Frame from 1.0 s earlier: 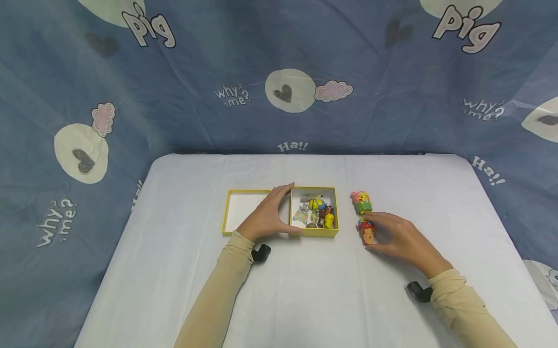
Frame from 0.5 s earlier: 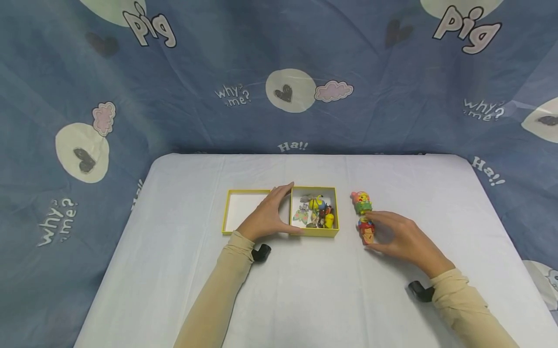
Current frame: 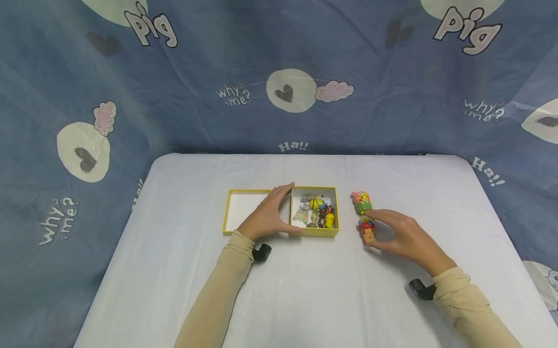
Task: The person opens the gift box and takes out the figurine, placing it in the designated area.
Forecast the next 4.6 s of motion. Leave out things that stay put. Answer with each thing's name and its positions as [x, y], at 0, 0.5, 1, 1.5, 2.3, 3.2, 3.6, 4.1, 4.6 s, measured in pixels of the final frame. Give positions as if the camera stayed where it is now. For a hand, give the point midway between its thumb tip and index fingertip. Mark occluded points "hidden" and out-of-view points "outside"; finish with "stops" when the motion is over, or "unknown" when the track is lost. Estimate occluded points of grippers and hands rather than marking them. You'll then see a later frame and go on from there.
right hand: [358, 230] [353, 226] [341, 219] [326, 213] [301, 214] [292, 217] stops

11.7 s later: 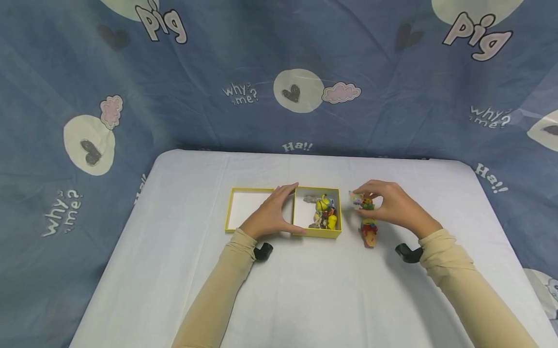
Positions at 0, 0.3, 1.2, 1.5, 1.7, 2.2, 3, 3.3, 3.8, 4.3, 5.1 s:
small grey and cream animal figurine: [357, 200] [366, 202] [386, 206] stops
right hand: [346, 205] [356, 205] [375, 208] [376, 211] [375, 212] [375, 211] [367, 202] [353, 203] [331, 210] [320, 218] [307, 214]

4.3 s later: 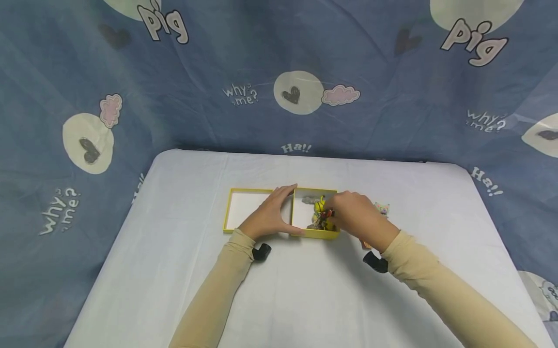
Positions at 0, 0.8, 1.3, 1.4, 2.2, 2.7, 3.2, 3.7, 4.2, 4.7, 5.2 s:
yellow figurine with dark head: [330, 222] hidden hidden hidden hidden hidden hidden [330, 217] [331, 213] [334, 212] [341, 213]
right hand: [319, 219] [306, 215] [303, 214] [302, 214] [307, 215] [317, 218] [315, 217] [317, 222] [317, 218] [323, 215] [332, 216]

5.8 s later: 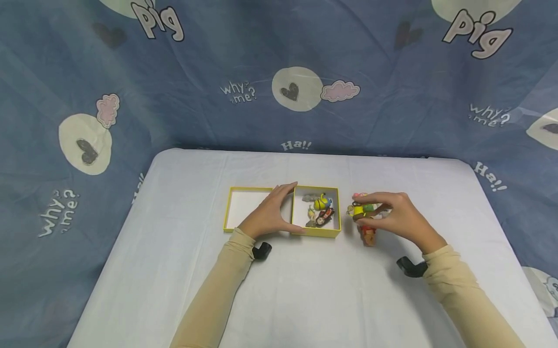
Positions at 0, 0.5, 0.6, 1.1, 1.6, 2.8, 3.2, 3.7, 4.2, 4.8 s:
yellow figurine with dark head: [357, 211] [371, 216] [374, 216] [384, 222] [388, 228] [388, 231] [388, 232] [388, 232] [388, 232] hidden
right hand: [348, 213] [362, 216] [366, 217] [375, 222] [378, 228] [378, 231] [380, 229] [374, 219] [346, 213] [313, 215]

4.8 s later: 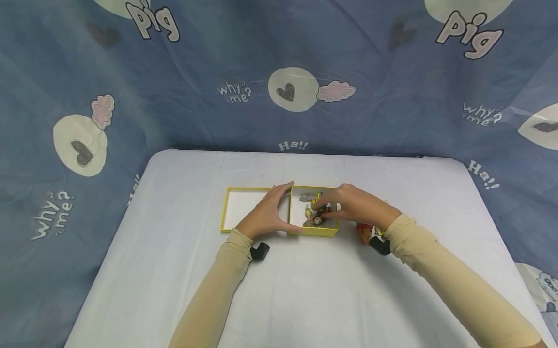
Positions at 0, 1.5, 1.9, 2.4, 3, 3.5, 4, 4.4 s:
grey and pale yellow figurine: [309, 217] [303, 215] [303, 216] [302, 217] [301, 217] [302, 214] [312, 206] [321, 200]
right hand: [311, 214] [292, 216] [296, 216] [293, 220] [290, 219] [292, 218] [302, 210] [309, 204]

